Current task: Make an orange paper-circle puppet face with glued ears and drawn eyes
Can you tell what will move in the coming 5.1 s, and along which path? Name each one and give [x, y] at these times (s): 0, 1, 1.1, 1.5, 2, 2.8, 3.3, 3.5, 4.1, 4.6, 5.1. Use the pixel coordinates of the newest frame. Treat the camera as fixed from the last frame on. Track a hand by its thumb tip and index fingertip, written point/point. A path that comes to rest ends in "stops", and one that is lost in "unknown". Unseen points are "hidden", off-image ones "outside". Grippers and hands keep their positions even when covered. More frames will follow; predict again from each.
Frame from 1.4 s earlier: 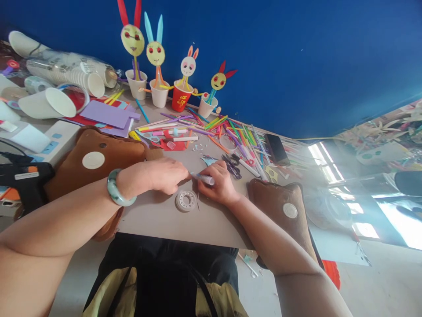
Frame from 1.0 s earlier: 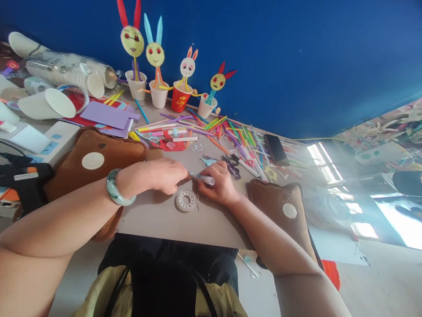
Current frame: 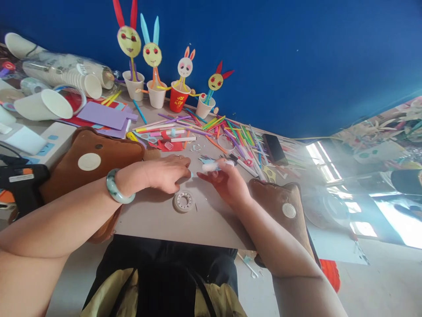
white glue pen: [215, 166] [212, 168] [212, 169] [218, 174] [211, 176] [204, 181] stops
left hand: [180, 183]/[180, 184] [182, 174]/[185, 178] [182, 173]/[184, 176] [186, 170]/[191, 173] [186, 164]/[188, 162] [189, 167]/[189, 159] [185, 163]/[199, 164] [185, 167]/[201, 168] [186, 170]/[197, 171] stops
right hand: [218, 161]/[219, 169] [215, 162]/[217, 168] [215, 162]/[217, 168] [211, 174]/[212, 173] [204, 177]/[205, 174] [199, 181]/[200, 179] stops

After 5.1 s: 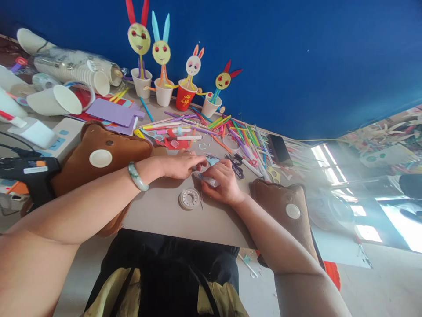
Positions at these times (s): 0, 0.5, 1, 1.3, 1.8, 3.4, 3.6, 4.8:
white glue pen: [208, 180] [206, 190] [205, 189] [205, 189] [204, 189] [212, 189] stops
left hand: [189, 168]/[203, 170] [190, 168]/[208, 170] [191, 171]/[207, 173] [193, 173]/[206, 174] [193, 174]/[206, 175] [190, 174]/[202, 173] [191, 174]/[202, 175] [185, 173]/[189, 183]
right hand: [204, 179]/[204, 179] [201, 186]/[198, 187] [200, 187]/[199, 188] [200, 187]/[199, 189] [200, 187]/[200, 188] [207, 187]/[206, 187] [208, 187]/[207, 186] [207, 184]/[210, 185]

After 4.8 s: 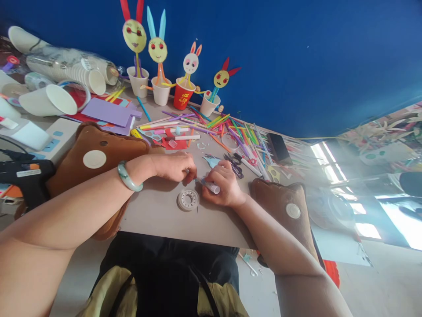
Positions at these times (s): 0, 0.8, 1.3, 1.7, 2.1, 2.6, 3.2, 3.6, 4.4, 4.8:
white glue pen: [211, 187] [212, 187] [213, 185] [213, 184] [211, 184] [233, 160] [221, 157] [212, 159] stops
small light blue paper circle: [197, 180] [197, 180] [197, 180] [197, 180] [197, 180] [197, 180] [191, 170] [188, 171] [190, 166] [201, 168]
left hand: [183, 173]/[188, 184] [181, 177]/[184, 185] [181, 177]/[182, 185] [181, 178]/[182, 185] [182, 177]/[181, 185] [182, 176]/[186, 184] [185, 172]/[191, 179] [186, 172]/[191, 177] [189, 170]/[195, 170] [194, 167]/[197, 165]
right hand: [206, 184]/[209, 185] [207, 184]/[211, 185] [206, 183]/[210, 185] [206, 183]/[211, 184] [206, 183]/[210, 184] [230, 162]/[232, 161] [217, 162]/[219, 158] [208, 163]/[212, 160] [214, 168]/[220, 163] [203, 174]/[203, 173]

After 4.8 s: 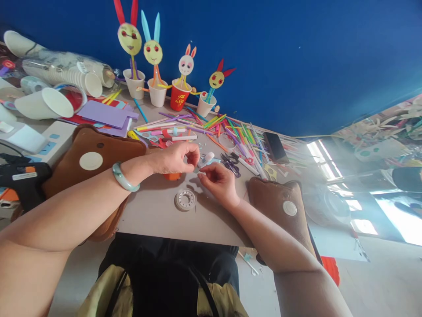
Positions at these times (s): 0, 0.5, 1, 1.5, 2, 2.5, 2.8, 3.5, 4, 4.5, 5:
small light blue paper circle: [197, 167] [197, 170] [182, 175] [177, 169] [176, 168] [176, 168] [176, 168] hidden hidden hidden hidden
left hand: [191, 167]/[194, 165] [191, 168]/[195, 166] [169, 154]/[175, 154] [165, 165]/[174, 161] [164, 162]/[173, 162] [163, 162]/[172, 162] [164, 162]/[173, 164] [164, 164]/[171, 170] [165, 167]/[165, 171] stops
right hand: [200, 174]/[200, 173] [199, 172]/[201, 176] [184, 174]/[188, 178] [178, 169]/[182, 173] [178, 169]/[181, 172] [178, 169]/[181, 172] [178, 170]/[181, 172] [177, 169]/[181, 171] [178, 170]/[181, 171] [181, 169]/[182, 173] [173, 181]/[173, 173]

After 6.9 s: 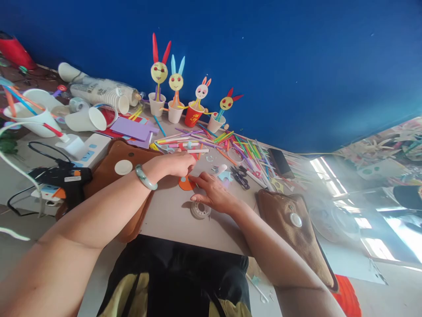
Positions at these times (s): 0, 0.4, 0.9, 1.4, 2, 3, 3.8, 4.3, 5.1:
orange paper circle: [187, 183] [187, 183] [187, 183] [187, 183] [187, 183] [187, 183] [187, 183] [188, 185] [195, 189]
white tape roll: [200, 209] [200, 209] [200, 209] [200, 209] [199, 207] [207, 207] [212, 207] hidden hidden
left hand: [182, 171]/[187, 174] [183, 167]/[188, 171] [185, 167]/[188, 171] [186, 166]/[191, 172] [187, 165]/[192, 170] [191, 161]/[197, 167] [185, 165]/[190, 171] [185, 171]/[192, 174] unknown
right hand: [191, 199]/[187, 178] [200, 192]/[192, 177] [191, 200]/[188, 181] [195, 191]/[193, 183] [188, 224]/[193, 197] [204, 217]/[201, 199] [209, 207]/[209, 197] [191, 212]/[195, 184] [192, 204]/[198, 190]

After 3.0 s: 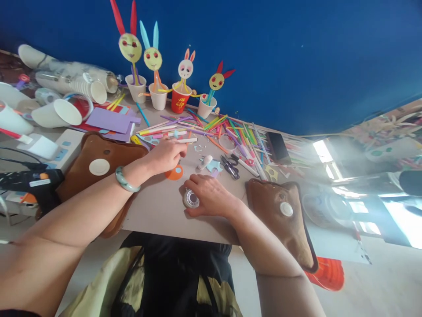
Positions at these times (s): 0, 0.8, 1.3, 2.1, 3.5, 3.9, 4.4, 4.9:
orange paper circle: [174, 173] [174, 173] [175, 176] [181, 181] [177, 181] stops
black hot glue gun: [40, 185] [40, 185] [40, 185] [40, 185] [20, 198] outside [7, 159] [15, 162]
left hand: [175, 152]/[183, 158] [170, 157]/[175, 163] [170, 163]/[178, 166] unknown
right hand: [188, 208]/[187, 191] [194, 199]/[194, 189] [175, 204]/[181, 176] [177, 196]/[184, 182] [187, 186]/[185, 182] stops

